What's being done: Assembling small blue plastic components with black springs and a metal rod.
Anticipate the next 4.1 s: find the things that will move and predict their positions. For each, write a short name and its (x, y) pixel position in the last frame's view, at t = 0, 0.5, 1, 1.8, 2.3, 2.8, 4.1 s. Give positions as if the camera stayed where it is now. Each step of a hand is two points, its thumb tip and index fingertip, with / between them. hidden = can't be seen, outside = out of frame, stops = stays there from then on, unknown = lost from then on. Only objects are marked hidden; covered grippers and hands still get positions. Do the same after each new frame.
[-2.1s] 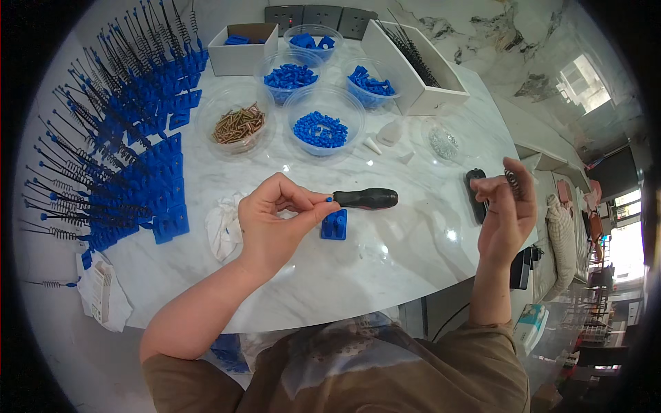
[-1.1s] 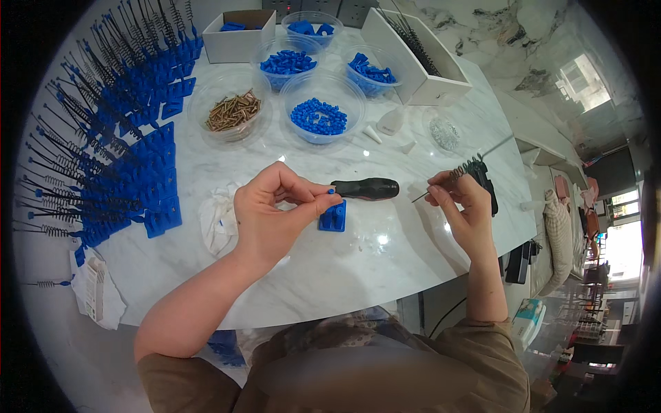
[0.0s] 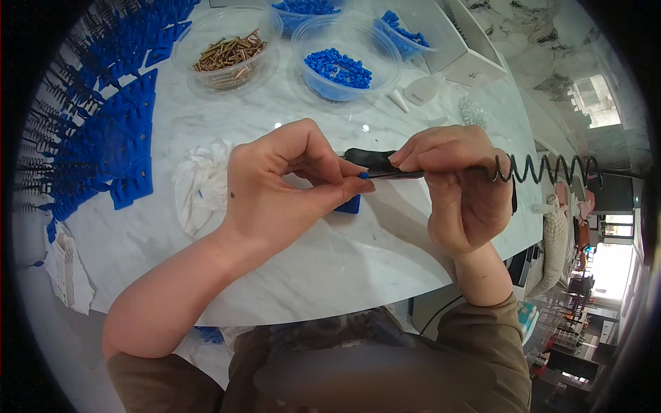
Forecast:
black coiled spring rod: (537, 168) (541, 170) (536, 158) (542, 156) (541, 157) hidden (535, 157)
right hand: (415, 168)/(420, 154) (432, 166)/(424, 153) (424, 164)/(421, 144) (430, 160)/(422, 112) (426, 161)/(416, 122) unknown

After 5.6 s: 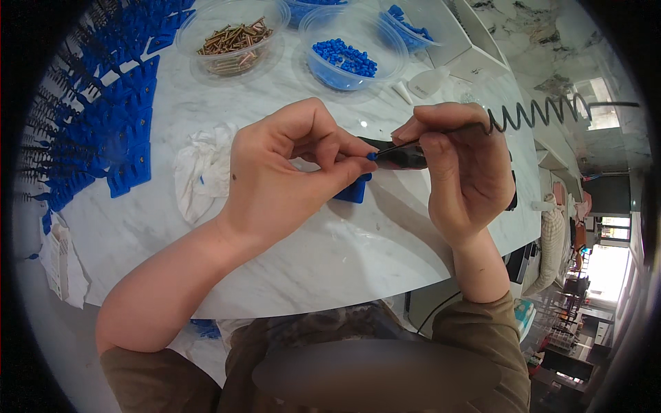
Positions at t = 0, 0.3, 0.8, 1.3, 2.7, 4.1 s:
black coiled spring rod: (532, 114) (530, 110) (526, 116) (463, 69) (371, 64) (366, 66)
tiny blue end cap: (372, 156) (372, 157) (372, 155) (398, 136) (369, 130) hidden
crumpled white tissue: (202, 173) (202, 173) (202, 173) hidden (315, 144) hidden
left hand: (355, 161)/(324, 162) (354, 160)/(318, 162) (351, 161)/(324, 154) (297, 88)/(295, 68) (330, 121)/(324, 106) unknown
right hand: (432, 134)/(423, 110) (432, 131)/(417, 107) (422, 133)/(416, 114) (414, 111)/(424, 105) (374, 111)/(377, 105) (374, 113)/(374, 104)

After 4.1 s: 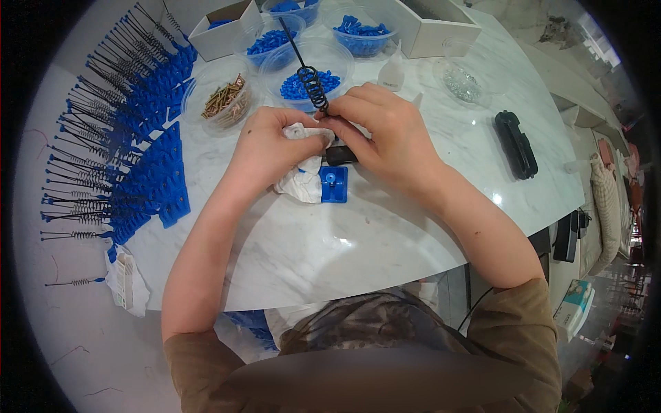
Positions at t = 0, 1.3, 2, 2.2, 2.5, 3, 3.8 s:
black coiled spring rod: (313, 89) (324, 77) (321, 92) (335, 87) (339, 74) (327, 86) (311, 94)
tiny blue end cap: hidden (336, 140) (334, 140) (341, 137) (344, 128) hidden hidden
right hand: (334, 124)/(333, 116) (335, 120)/(340, 114) (334, 125)/(337, 120) (339, 123)/(344, 118) (345, 111)/(348, 108) (341, 121)/(341, 116) (331, 124)/(335, 118)

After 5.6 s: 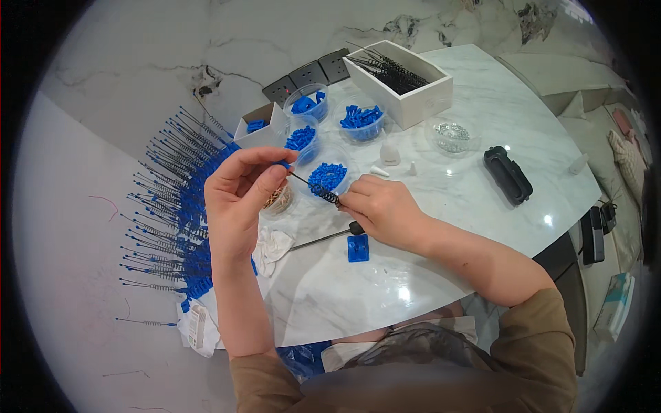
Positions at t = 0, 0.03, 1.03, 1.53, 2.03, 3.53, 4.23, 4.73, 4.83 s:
black coiled spring rod: (324, 193) (324, 193) (325, 193) (325, 190) (310, 184) (305, 190) (286, 196) (314, 196) (312, 195)
tiny blue end cap: hidden hidden hidden hidden hidden hidden (225, 121) (251, 113) (257, 111)
small blue plastic sleeve: (283, 165) (284, 164) hidden hidden (247, 163) (276, 191) (299, 216) (321, 219) (320, 218)
left hand: (280, 171)/(280, 152) (282, 170)/(282, 151) (286, 186)/(297, 165) (281, 178)/(294, 155) (250, 169)/(249, 143) (279, 200)/(282, 185) (300, 220)/(309, 213) (322, 228)/(327, 217) (320, 226)/(326, 215)
right hand: (350, 210)/(349, 205) (351, 210)/(350, 205) (350, 208)/(348, 202) (348, 206)/(349, 201) (351, 200)/(344, 191) (358, 193)/(349, 182) (406, 132)/(415, 92) (395, 157)/(402, 139) (396, 154)/(402, 138)

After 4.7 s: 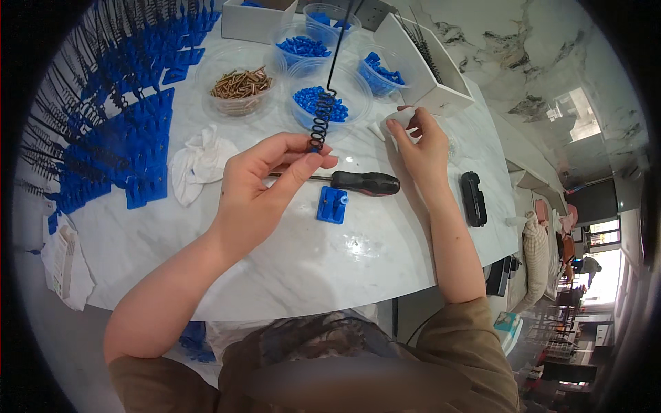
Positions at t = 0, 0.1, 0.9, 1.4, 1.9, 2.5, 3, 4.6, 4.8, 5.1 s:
black coiled spring rod: (322, 118) (321, 115) (333, 141) (331, 139) (338, 144) (337, 143) (337, 143) (336, 143) (340, 142) (333, 139)
tiny blue end cap: outside outside (392, 18) hidden hidden hidden hidden hidden hidden hidden
small blue plastic sleeve: (314, 151) (313, 148) (320, 168) (317, 170) (322, 173) (321, 172) (321, 172) (320, 173) (323, 172) (318, 170)
small white glue bottle: (398, 122) (401, 121) (404, 181) (400, 192) (397, 197) stops
left hand: (313, 162)/(320, 151) (312, 159)/(320, 148) (317, 175)/(322, 172) (318, 176)/(321, 172) (319, 179)/(320, 176) (319, 179)/(320, 176) (320, 178)/(319, 176) (320, 179)/(320, 177) (321, 178)/(321, 176) (317, 175)/(318, 171)
right hand: (392, 127)/(406, 116) (397, 126)/(409, 116) (414, 193)/(401, 169) (409, 198)/(394, 179) (405, 204)/(391, 181) (406, 204)/(391, 180) (407, 204)/(393, 180) (406, 206)/(392, 181) (409, 209)/(397, 182) (411, 202)/(397, 178)

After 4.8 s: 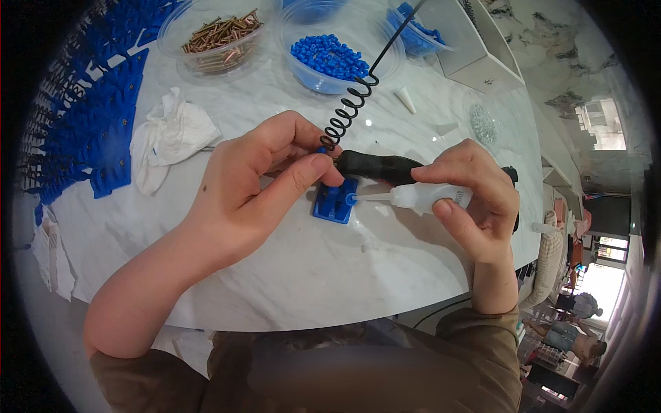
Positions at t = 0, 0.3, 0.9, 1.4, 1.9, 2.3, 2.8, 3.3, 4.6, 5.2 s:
black coiled spring rod: (348, 109) (338, 104) (254, 58) (242, 55) (267, 53) (293, 79) (390, 141) (450, 187) (453, 181) (448, 181)
small blue plastic sleeve: (322, 151) (314, 146) (264, 103) (254, 96) (272, 101) (292, 125) (329, 167) (387, 198) (382, 190) (374, 190)
small white glue bottle: (429, 197) (426, 192) (454, 112) (449, 105) (441, 100) (440, 105) stops
left hand: (318, 160)/(320, 154) (312, 154)/(315, 148) (262, 111)/(276, 99) (251, 104)/(269, 92) (271, 111)/(284, 96) (290, 136)/(300, 110) (324, 180)/(296, 69) (327, 208)/(341, 176) (327, 199)/(336, 186) (326, 199)/(335, 185)
right hand: (436, 214)/(423, 173) (440, 204)/(425, 169) (446, 121)/(455, 94) (438, 115)/(458, 85) (429, 109)/(458, 78) (470, 135)/(515, 106) (354, 173)/(344, 136) (383, 196)/(390, 172) (388, 185)/(395, 166) (388, 185)/(394, 167)

